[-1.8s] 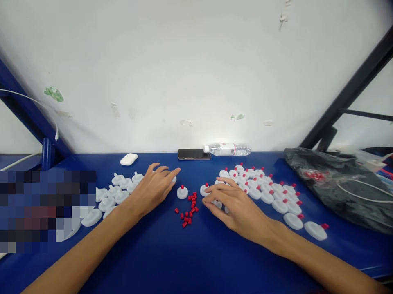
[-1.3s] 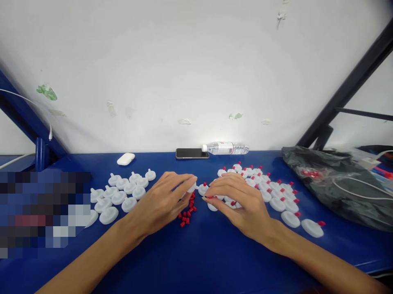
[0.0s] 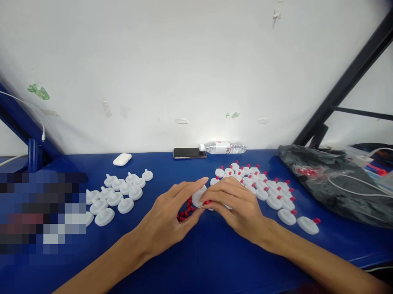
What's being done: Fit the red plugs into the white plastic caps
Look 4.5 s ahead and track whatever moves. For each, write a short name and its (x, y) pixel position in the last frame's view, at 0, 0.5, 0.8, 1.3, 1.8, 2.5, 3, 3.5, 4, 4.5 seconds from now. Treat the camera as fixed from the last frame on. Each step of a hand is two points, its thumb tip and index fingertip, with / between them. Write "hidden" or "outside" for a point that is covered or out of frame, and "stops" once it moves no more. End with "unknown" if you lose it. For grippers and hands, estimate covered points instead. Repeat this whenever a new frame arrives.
white plastic cap: (198, 197) (199, 202) (196, 206) (199, 203) (205, 214) (206, 212) stops
white plastic cap: (147, 175) (147, 175) (147, 175) (147, 175) (155, 178) (162, 180) (181, 185) (194, 197) (198, 196) (195, 201)
small red plug: hidden hidden hidden hidden hidden (196, 215) (202, 196) (204, 196) (201, 206) (190, 196)
left hand: (200, 206)/(208, 179) (214, 219)/(214, 196) (209, 229)/(216, 211) (196, 201)/(200, 186) (153, 173)/(153, 164) (165, 181)/(167, 171) (185, 188)/(192, 172) (201, 206)/(205, 180) (201, 204)/(205, 180) (206, 219)/(208, 190)
right hand: (207, 201)/(201, 202) (208, 211)/(199, 211) (204, 216)/(197, 218) (207, 204)/(202, 205) (206, 209)/(200, 212) (196, 217)/(195, 217) (203, 201)/(193, 194) (206, 199)/(203, 197) (203, 203)/(199, 204) (202, 212)/(196, 212)

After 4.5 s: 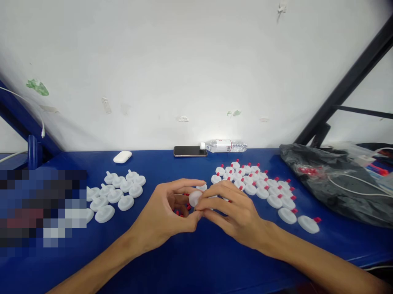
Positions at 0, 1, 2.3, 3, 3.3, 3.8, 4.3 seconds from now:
white plastic cap: (196, 198) (168, 181) stops
white plastic cap: (139, 180) hidden (178, 187) (195, 194) (199, 196) (199, 200) (197, 204)
small red plug: (189, 193) (168, 175) stops
small red plug: hidden hidden (204, 196) (208, 194) (212, 196) hidden hidden
left hand: (206, 216)/(208, 188) (160, 165)/(164, 159) (181, 185)/(193, 164) (197, 201)/(205, 181) (205, 204)/(206, 172) (211, 216)/(208, 176) (206, 225)/(216, 201)
right hand: (203, 209)/(197, 210) (197, 210)/(195, 213) (204, 199)/(205, 200) (207, 196)/(206, 195) (205, 197)/(202, 196) (208, 207)/(200, 209) (205, 214)/(197, 216)

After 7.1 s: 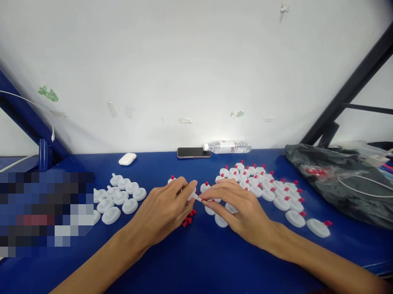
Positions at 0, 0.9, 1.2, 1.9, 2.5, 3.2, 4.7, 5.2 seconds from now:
white plastic cap: (191, 194) (197, 195) (203, 200) (175, 174) (159, 180) (161, 184) stops
white plastic cap: (139, 194) (139, 194) (139, 194) hidden hidden (145, 192) (206, 199) (201, 208)
small red plug: (203, 201) (203, 206) (206, 209) hidden hidden (160, 178) stops
small red plug: hidden hidden hidden hidden (200, 220) hidden (213, 204) hidden
left hand: (191, 195)/(197, 184) (195, 206)/(209, 185) (215, 217)/(216, 191) (188, 183)/(184, 167) (167, 173)/(166, 175) (147, 189)/(139, 196) (211, 215)/(212, 178) (213, 229)/(221, 206)
right hand: (207, 204)/(200, 201) (204, 207)/(204, 198) (208, 205)/(211, 209) (203, 214)/(194, 211) (207, 216)/(198, 220) (204, 212)/(198, 212) (214, 203)/(210, 202) (209, 215)/(203, 215)

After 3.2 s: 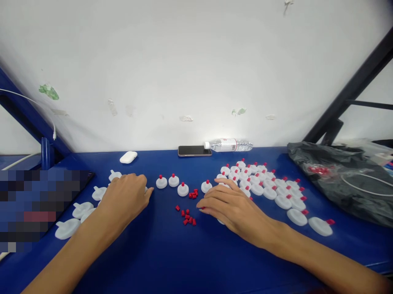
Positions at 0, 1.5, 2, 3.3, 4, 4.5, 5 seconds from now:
white plastic cap: (146, 190) (207, 197) (201, 206) hidden hidden hidden hidden
white plastic cap: (131, 204) (131, 204) (131, 204) hidden hidden (150, 206) (148, 213)
left hand: (148, 187)/(140, 194) (212, 213)/(213, 176) (214, 227)/(222, 204) (160, 165)/(157, 170) (139, 185)/(133, 199) (155, 207)/(152, 202) (143, 216)/(138, 220)
right hand: (204, 210)/(199, 210) (215, 201)/(211, 200) (210, 213)/(203, 213) (215, 211)/(200, 214) (210, 212)/(192, 207) (210, 211)/(192, 206) (206, 208)/(193, 202)

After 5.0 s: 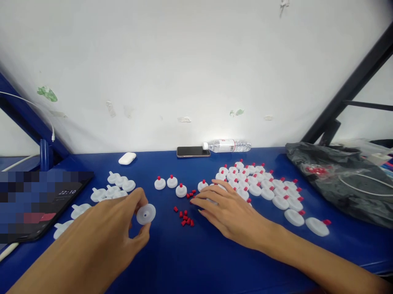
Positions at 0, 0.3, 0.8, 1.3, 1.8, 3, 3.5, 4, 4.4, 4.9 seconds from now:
white plastic cap: (146, 214) (161, 208) (176, 209) (187, 211) (193, 207) (232, 229) (232, 229) (232, 229) (234, 228) (241, 222)
white plastic cap: (109, 214) (109, 214) (109, 214) (109, 214) (109, 214) hidden (113, 219) (148, 225) (151, 227) hidden
small red plug: hidden (194, 205) (196, 208) (199, 212) hidden (235, 226) stops
left hand: (141, 217)/(136, 221) (157, 212)/(162, 202) (169, 211)/(174, 214) (177, 213)/(184, 212) (184, 210)/(194, 197) (134, 196)/(140, 187) (114, 209)/(116, 218) (146, 225)/(153, 216) (150, 228)/(155, 224) unknown
right hand: (204, 209)/(191, 203) (202, 209)/(195, 206) (207, 206)/(201, 211) (202, 210)/(195, 212) (203, 211)/(197, 193) (212, 183)/(214, 196) (261, 224)/(255, 219) (264, 226)/(259, 208) (231, 223)/(221, 220) (263, 231)/(257, 217)

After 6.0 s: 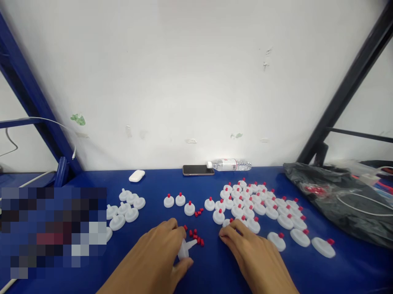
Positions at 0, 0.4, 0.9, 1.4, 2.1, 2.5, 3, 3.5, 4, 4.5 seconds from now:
white plastic cap: (184, 249) (191, 244) (199, 236) (213, 234) (250, 240) stops
white plastic cap: (117, 222) (117, 222) (117, 222) (117, 222) hidden hidden (156, 236) (177, 248) (196, 240) (207, 221)
small red plug: (222, 233) (221, 232) (211, 232) (230, 234) (254, 236) (254, 236) (254, 236) (254, 236) hidden hidden
left hand: (180, 257)/(185, 250) (188, 252)/(193, 243) (199, 242)/(201, 241) (211, 238)/(216, 223) (138, 199)/(141, 193) unknown
right hand: (228, 232)/(221, 239) (223, 235)/(211, 230) (209, 232)/(208, 233) (226, 243)/(209, 208) (254, 205)/(255, 213) (270, 209)/(268, 218) (220, 239)/(211, 231) (210, 241)/(204, 247) (206, 235)/(204, 236) (213, 233)/(213, 232)

